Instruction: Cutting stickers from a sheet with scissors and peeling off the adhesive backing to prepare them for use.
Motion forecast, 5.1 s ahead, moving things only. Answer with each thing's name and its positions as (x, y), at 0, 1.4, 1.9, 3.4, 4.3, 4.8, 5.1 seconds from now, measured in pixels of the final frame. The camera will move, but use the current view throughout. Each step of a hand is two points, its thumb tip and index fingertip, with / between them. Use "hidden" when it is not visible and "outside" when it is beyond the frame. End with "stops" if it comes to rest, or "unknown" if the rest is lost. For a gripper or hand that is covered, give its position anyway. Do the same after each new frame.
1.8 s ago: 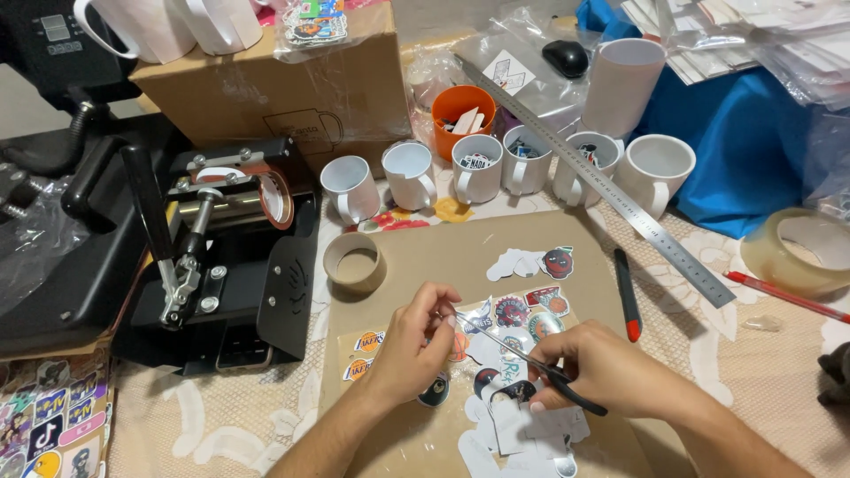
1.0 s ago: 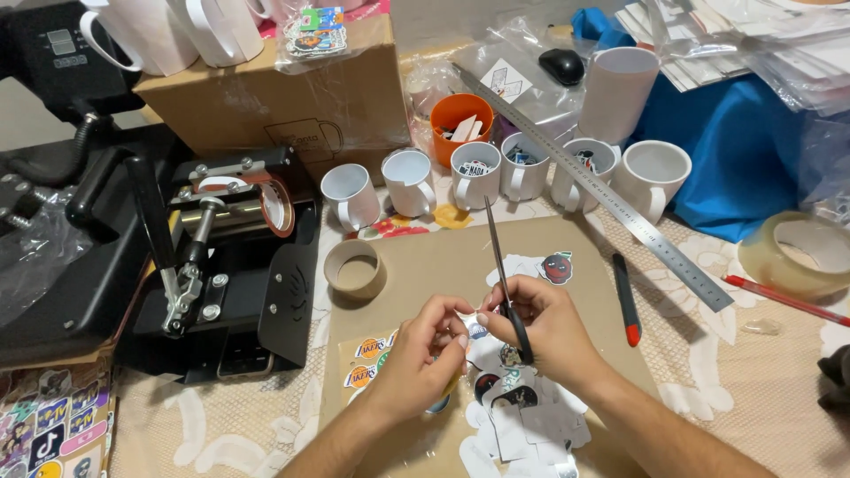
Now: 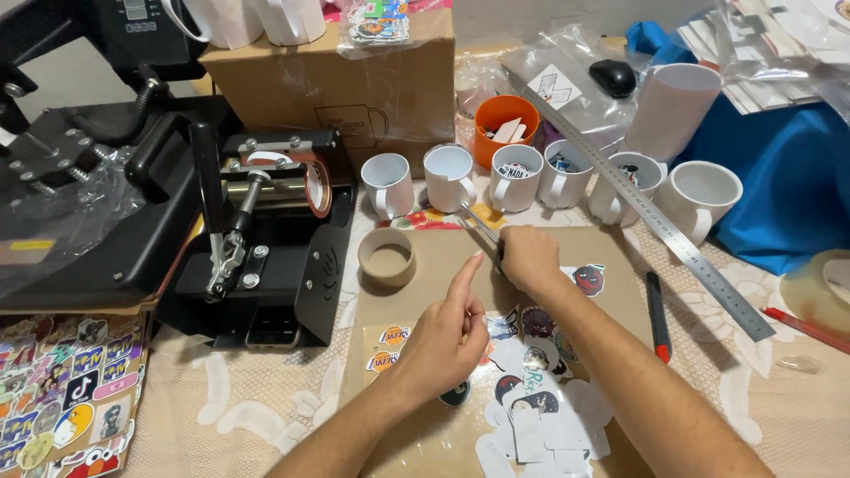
black-handled scissors: (494, 244) (539, 279) (549, 287) (537, 336) (586, 319) (565, 315) (561, 313)
small yellow tape roll: hidden (494, 304) (499, 318) (499, 336) (491, 299) (478, 307) (481, 306)
left hand: (477, 322)/(479, 254) (481, 299)/(469, 258) (494, 292)/(501, 291) (506, 274)/(505, 281) (494, 270)/(492, 277) stops
right hand: (511, 254)/(508, 255) (492, 302)/(516, 302) (513, 302)/(526, 296) (497, 355)/(523, 351) (588, 368)/(607, 341) (559, 362)/(567, 326) (555, 359)/(564, 326)

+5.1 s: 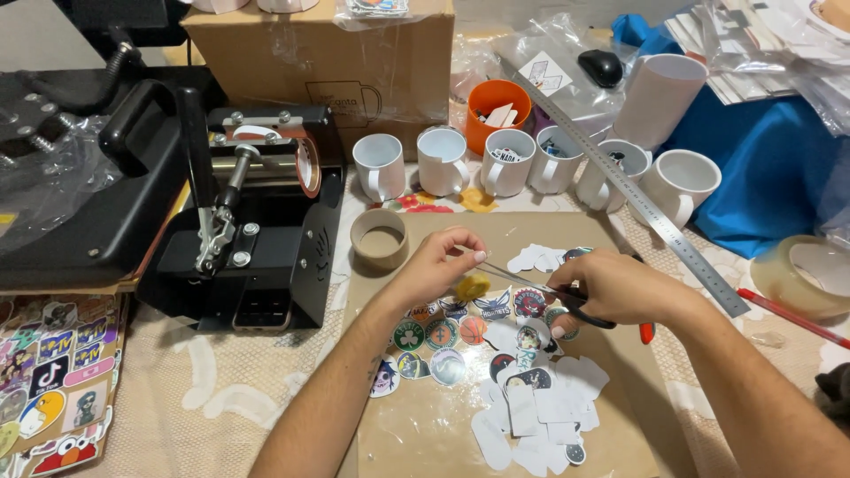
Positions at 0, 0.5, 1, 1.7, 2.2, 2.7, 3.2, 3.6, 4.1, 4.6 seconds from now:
left hand: (484, 257)/(485, 256) (484, 255)/(486, 254) (472, 262)/(484, 231) (478, 268)/(488, 233) (476, 258)/(485, 225) stops
right hand: (545, 336)/(554, 304) (544, 334)/(549, 305) (547, 330)/(550, 301) (550, 320)/(545, 292) (554, 314)/(560, 293) (559, 327)/(573, 307) (561, 332)/(575, 312) (550, 329)/(549, 300) (545, 326)/(542, 298) (545, 324)/(537, 295)

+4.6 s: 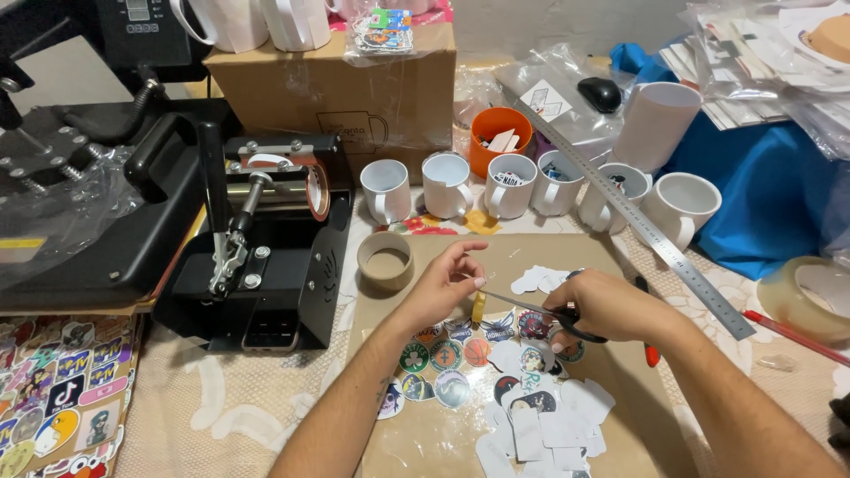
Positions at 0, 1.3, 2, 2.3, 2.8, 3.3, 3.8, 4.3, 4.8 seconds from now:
black-handled scissors: (545, 312) (547, 310) (502, 288) (492, 291) (497, 284) (530, 301) (541, 313) (529, 307) (531, 309)
small yellow tape roll: (478, 308) (478, 303) (478, 286) (475, 276) (475, 282) (472, 296) (466, 300) stops
left hand: (481, 285)/(486, 243) (476, 294)/(478, 233) (471, 269)/(444, 195) (469, 265)/(435, 193) (464, 263)/(417, 186) (467, 278)/(438, 200) stops
right hand: (550, 346)/(542, 317) (550, 341)/(543, 317) (474, 307)/(493, 297) (463, 301)/(483, 295) (468, 289)/(485, 290) (506, 324)/(521, 313) (544, 348)/(545, 321) (537, 343)/(533, 314) (537, 343)/(535, 316)

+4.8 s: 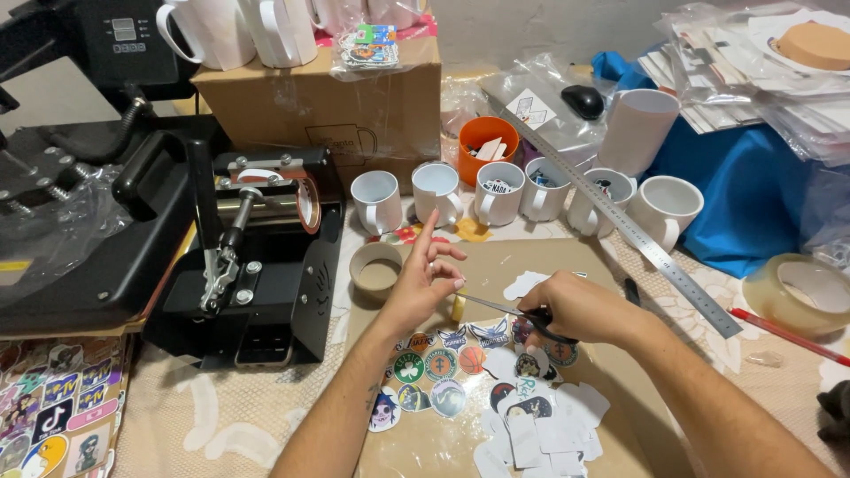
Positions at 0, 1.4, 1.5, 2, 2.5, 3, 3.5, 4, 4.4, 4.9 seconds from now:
black-handled scissors: (523, 315) (522, 301) (521, 301) (497, 296) (452, 316) (464, 318) stops
small yellow tape roll: (457, 308) (453, 304) (455, 303) (435, 288) stops
white-backed dark die-cut sticker: (519, 285) (519, 285) (519, 285) (519, 285) (519, 285) (519, 285) (519, 285) (515, 288) (522, 260) (497, 311)
left hand: (459, 286)/(431, 212) (457, 283)/(428, 210) (457, 283)/(428, 210) (451, 265)/(412, 196) (439, 277)/(425, 186) (447, 292)/(436, 189) (429, 275)/(360, 175) (426, 279)/(359, 191) (443, 269)/(384, 198) (492, 310)/(409, 235)
right hand: (530, 349)/(528, 322) (524, 342)/(529, 308) (523, 342)/(528, 309) (500, 333)/(498, 299) (472, 328)/(460, 306) (506, 287)/(497, 279) (593, 254)/(586, 245) (535, 297)/(511, 262) (537, 276)/(547, 236) (541, 334)/(545, 318)

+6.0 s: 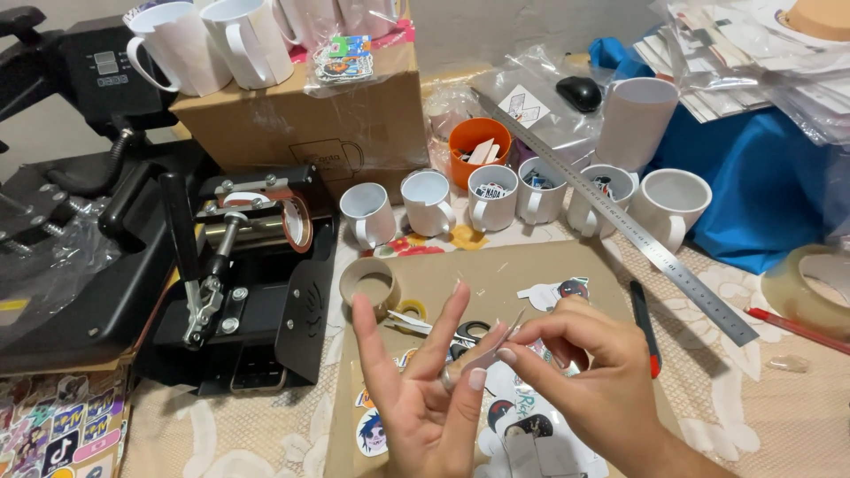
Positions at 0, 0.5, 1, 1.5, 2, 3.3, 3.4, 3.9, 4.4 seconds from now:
white-backed dark die-cut sticker: (486, 356) (484, 332) (486, 335) (490, 341) (478, 337) (485, 345) (485, 345) (477, 341) (494, 359)
left hand: (477, 367)/(359, 303) (457, 340)/(383, 266) (454, 346)/(370, 268) (484, 362)/(372, 269) (482, 352)/(365, 268) (475, 359)/(396, 263) (474, 358)/(391, 262) (462, 352)/(366, 258) (485, 372)/(379, 267)
right hand: (505, 346)/(515, 347) (523, 323)/(521, 334) (535, 369)/(508, 355) (508, 363)/(512, 353) (504, 349)/(512, 355) (504, 371)/(497, 357) (502, 370)/(495, 352) (506, 376)/(524, 354) (509, 328)/(505, 357)

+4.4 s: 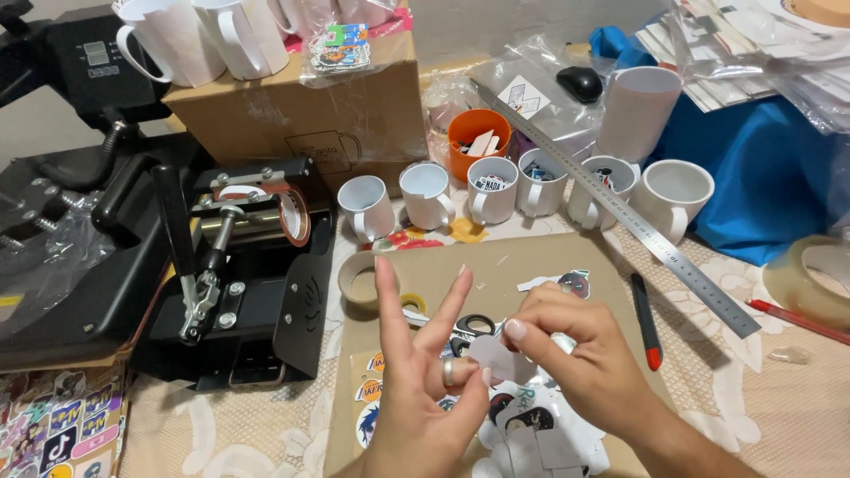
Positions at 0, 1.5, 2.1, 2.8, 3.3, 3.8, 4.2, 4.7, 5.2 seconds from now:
white-backed Mortal Kombat sticker: (537, 284) (537, 284) (537, 284) (537, 287) (492, 325) (488, 353) (465, 340) (482, 348) (478, 353)
left hand: (487, 370)/(378, 264) (479, 384)/(444, 266) (409, 344)/(288, 266) (412, 346)/(298, 261) (476, 345)/(406, 261) (466, 457)/(483, 371) (466, 365)/(374, 292) (478, 372)/(432, 271) (475, 370)/(446, 273)
right hand: (511, 326)/(507, 355) (532, 357)/(521, 341) (551, 289)/(544, 253) (540, 275)/(529, 245) (530, 319)/(556, 273) (538, 360)/(549, 292) (505, 365)/(552, 300) (514, 334)/(510, 277) (510, 339)/(502, 286)

